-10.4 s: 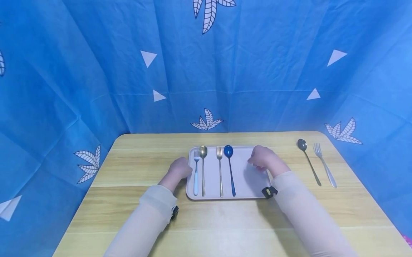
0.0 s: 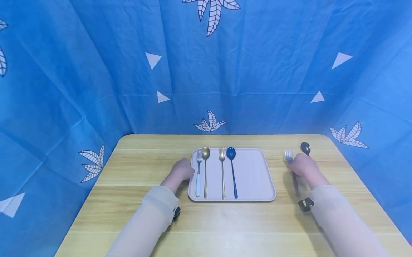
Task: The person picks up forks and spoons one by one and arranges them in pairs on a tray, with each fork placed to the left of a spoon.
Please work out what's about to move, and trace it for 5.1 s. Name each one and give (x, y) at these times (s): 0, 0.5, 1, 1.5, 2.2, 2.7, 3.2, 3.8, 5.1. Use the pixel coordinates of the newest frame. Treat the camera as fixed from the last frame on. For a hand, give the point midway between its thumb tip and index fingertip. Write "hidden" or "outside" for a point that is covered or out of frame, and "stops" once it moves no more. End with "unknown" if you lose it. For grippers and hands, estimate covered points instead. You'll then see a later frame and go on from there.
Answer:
silver fork: (293, 171) (287, 170) (281, 170) (276, 171) (268, 172) (263, 174) (259, 174) (256, 175) (253, 173)
right hand: (289, 168) (285, 168) (278, 167) (272, 166) (264, 168) (260, 171) (256, 171) (255, 172) (253, 172)

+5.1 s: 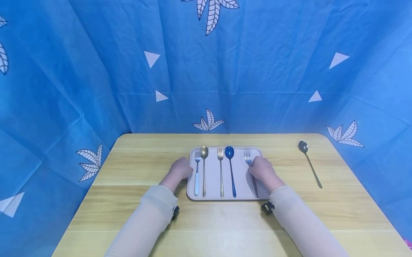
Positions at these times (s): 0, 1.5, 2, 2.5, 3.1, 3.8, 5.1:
right hand: (251, 171) (249, 170) (250, 169) (259, 164) (272, 162) (286, 159) (301, 158)

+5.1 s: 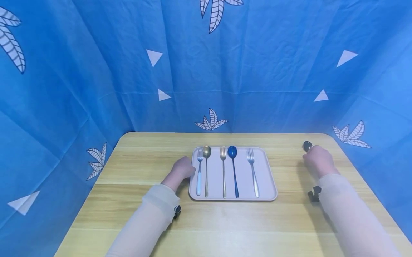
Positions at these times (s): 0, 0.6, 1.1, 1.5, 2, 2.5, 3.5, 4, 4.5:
black long-handled spoon: (315, 165) (315, 165) (315, 165) (315, 165) (314, 164) (313, 166) (308, 171) (304, 171) (299, 171)

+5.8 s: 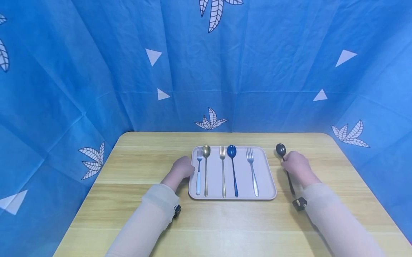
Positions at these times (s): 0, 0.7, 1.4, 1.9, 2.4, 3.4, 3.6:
black long-handled spoon: (286, 169) (279, 170) (270, 171) (267, 172) (265, 172) stops
right hand: (284, 165) (275, 166) (268, 167) (264, 168) (263, 168) stops

